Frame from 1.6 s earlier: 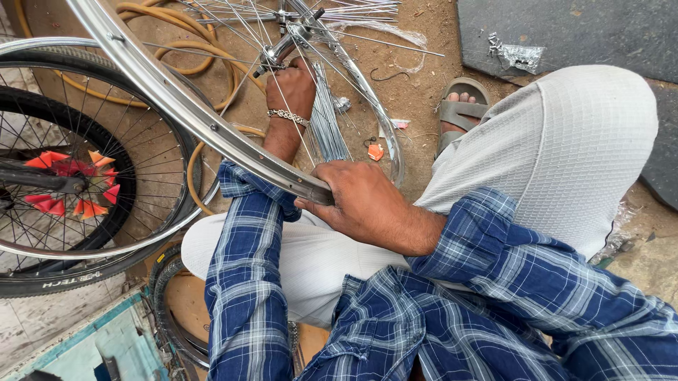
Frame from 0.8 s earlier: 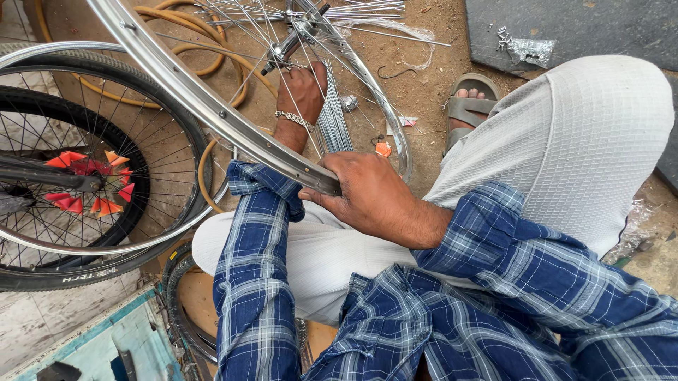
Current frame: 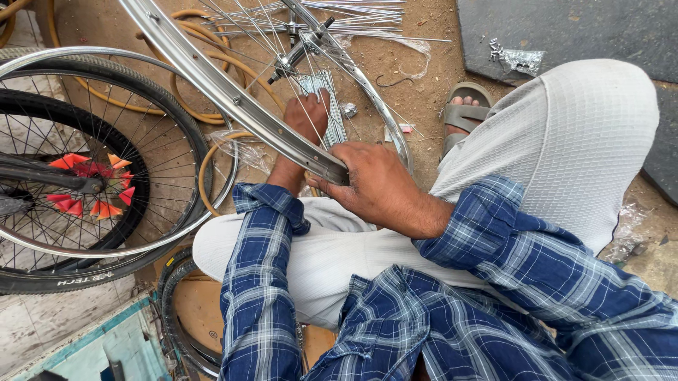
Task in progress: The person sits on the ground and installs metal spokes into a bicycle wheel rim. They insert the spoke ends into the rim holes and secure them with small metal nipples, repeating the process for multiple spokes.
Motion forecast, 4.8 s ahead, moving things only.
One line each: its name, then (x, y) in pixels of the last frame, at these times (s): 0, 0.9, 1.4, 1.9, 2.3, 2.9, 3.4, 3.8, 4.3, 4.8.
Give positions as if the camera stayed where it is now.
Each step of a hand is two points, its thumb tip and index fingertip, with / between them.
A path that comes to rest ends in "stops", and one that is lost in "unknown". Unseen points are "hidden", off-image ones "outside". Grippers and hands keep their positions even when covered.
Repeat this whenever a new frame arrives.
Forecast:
silver bicycle wheel rim with hub and spokes: (300, 51) (295, 50) (274, 70) (249, 100) (237, 125) (238, 69) (286, 34) (299, 46) (293, 61) (265, 72)
left hand: (320, 107)/(320, 98) (310, 85)/(309, 85) (365, 152)/(367, 147) (308, 161)/(303, 152) (278, 182)/(282, 131) (238, 148)/(262, 146) (276, 168)/(275, 177) (306, 173)/(303, 175) (327, 158)/(333, 161) (293, 154)/(309, 144)
right hand: (310, 186)/(335, 174) (320, 182)/(340, 166) (310, 175)/(329, 161) (309, 171)/(320, 162) (289, 179)/(300, 160) (418, 84)/(431, 62) (456, 37)/(459, 26) (451, 48)/(455, 43) (450, 57)/(452, 51) (485, 88)/(469, 84)

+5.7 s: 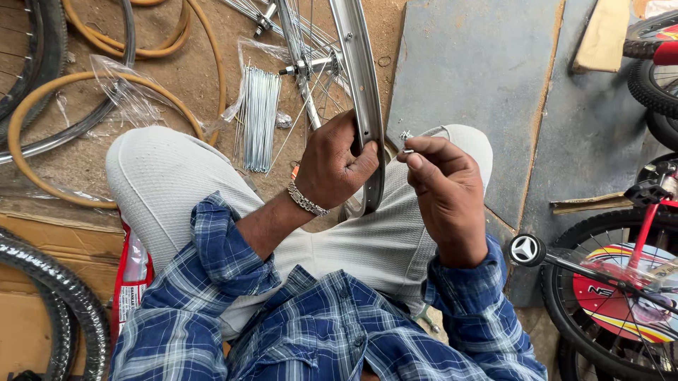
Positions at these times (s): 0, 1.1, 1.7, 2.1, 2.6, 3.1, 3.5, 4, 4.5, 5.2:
silver bicycle wheel rim with hub and spokes: (323, 66) (324, 69) (338, 67) (340, 72) (337, 81) (338, 82) (338, 83) (327, 81) stops
small metal spoke nipple: (408, 152) (370, 141) hidden hidden hidden hidden hidden hidden hidden hidden
left hand: (373, 144)/(370, 134) (379, 155)/(376, 138) (369, 155)/(374, 148) (383, 152)/(382, 149) (378, 156)/(386, 145) (383, 156)/(397, 143) (384, 155)/(402, 140) (380, 153)/(398, 142) (384, 148)/(397, 145) (371, 123)/(385, 107)
right hand: (417, 158)/(415, 143) (378, 147)/(378, 136) (389, 154)/(389, 146) (389, 165)/(391, 149) (388, 168)/(398, 153) (394, 165)/(411, 133) (397, 165)/(412, 132) (394, 162)/(406, 131) (398, 166)/(409, 140) (389, 181)/(384, 190)

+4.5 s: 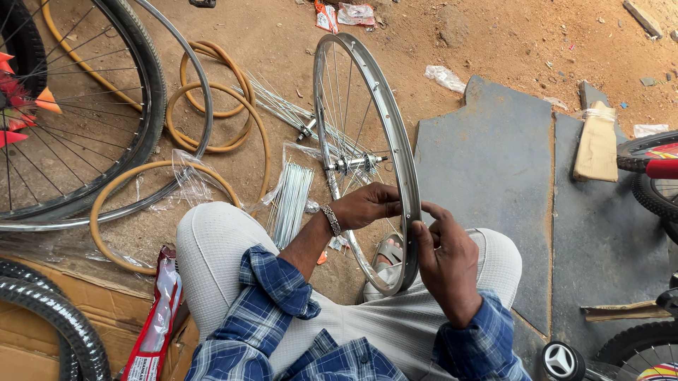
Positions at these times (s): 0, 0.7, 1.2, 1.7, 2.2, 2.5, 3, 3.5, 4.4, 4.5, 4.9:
silver bicycle wheel rim with hub and spokes: (362, 163) (361, 164) (383, 178) (390, 172) (393, 171) (393, 169) (394, 170) (403, 172) (395, 165) (393, 168) (389, 169)
left hand: (403, 214)/(414, 213) (393, 195)/(403, 184) (425, 232)/(421, 225) (407, 224)/(418, 224) (418, 226)/(429, 229) (415, 228)/(430, 233) (403, 220)/(420, 225) (407, 221)/(420, 220) (409, 215)/(422, 215) stops
right hand: (415, 226)/(423, 207) (409, 240)/(404, 250) (428, 234)/(426, 240) (434, 241)/(434, 233) (431, 361)/(422, 352) (402, 368)/(386, 359) (422, 309)/(418, 311) (440, 252)/(445, 243) (438, 241)/(437, 231) (434, 240)/(436, 229) (428, 233)/(441, 214)

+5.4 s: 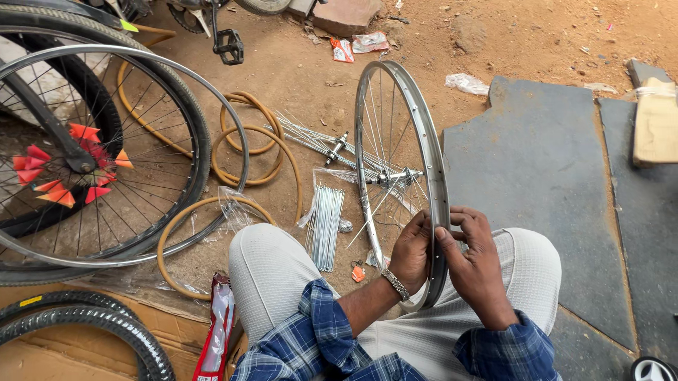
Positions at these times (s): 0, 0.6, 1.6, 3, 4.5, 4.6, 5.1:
left hand: (426, 217)/(440, 222) (434, 220)/(433, 215) (438, 225)/(441, 220) (433, 241)/(442, 231) stops
right hand: (440, 231)/(440, 219) (443, 233)/(446, 223) (445, 233)/(445, 226) (442, 240)/(440, 238) (450, 249)/(444, 243) stops

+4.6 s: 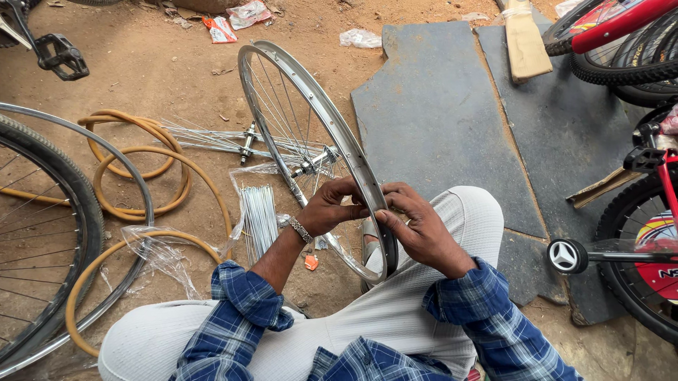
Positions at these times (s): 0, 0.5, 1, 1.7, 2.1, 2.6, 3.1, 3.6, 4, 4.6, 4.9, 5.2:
left hand: (368, 214)/(372, 203) (365, 214)/(368, 202) (362, 214)/(365, 202) (355, 214)/(360, 205) (358, 215)/(362, 200) (356, 212)/(361, 205) (357, 213)/(362, 205) (358, 213)/(364, 210) (360, 215)/(365, 211) (362, 211)/(365, 205) (371, 210)/(373, 204) (378, 204)/(385, 191)
right hand: (378, 217)/(372, 213) (378, 216)/(371, 210) (376, 214)/(372, 209) (370, 212)/(379, 200) (367, 210)/(374, 200) (367, 215)/(367, 203) (369, 216)/(371, 205) (370, 219)/(373, 207) (380, 229)/(386, 205) (384, 228)/(384, 210) (386, 226)/(386, 212) (392, 221)/(384, 210)

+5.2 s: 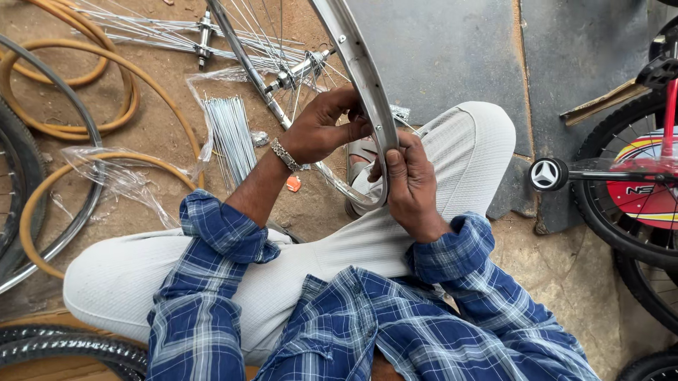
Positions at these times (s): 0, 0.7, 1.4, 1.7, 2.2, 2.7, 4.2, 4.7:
silver bicycle wheel rim with hub and spokes: (302, 70) (276, 79) (272, 78) (278, 80) (283, 77) (288, 71) (279, 86) (273, 84)
left hand: (372, 129)/(380, 111) (385, 126)/(384, 109) (387, 121)/(388, 115) (388, 129)/(396, 112) (381, 127)/(386, 112) (374, 127)/(382, 110) (393, 132)/(400, 109) (391, 128)/(399, 110)
right hand: (389, 152)/(379, 137) (400, 145)/(388, 135) (387, 130)/(396, 112) (389, 127)/(396, 126) (385, 127)/(392, 119) (382, 130)/(383, 114) (394, 129)/(397, 127) (396, 128)/(396, 129)

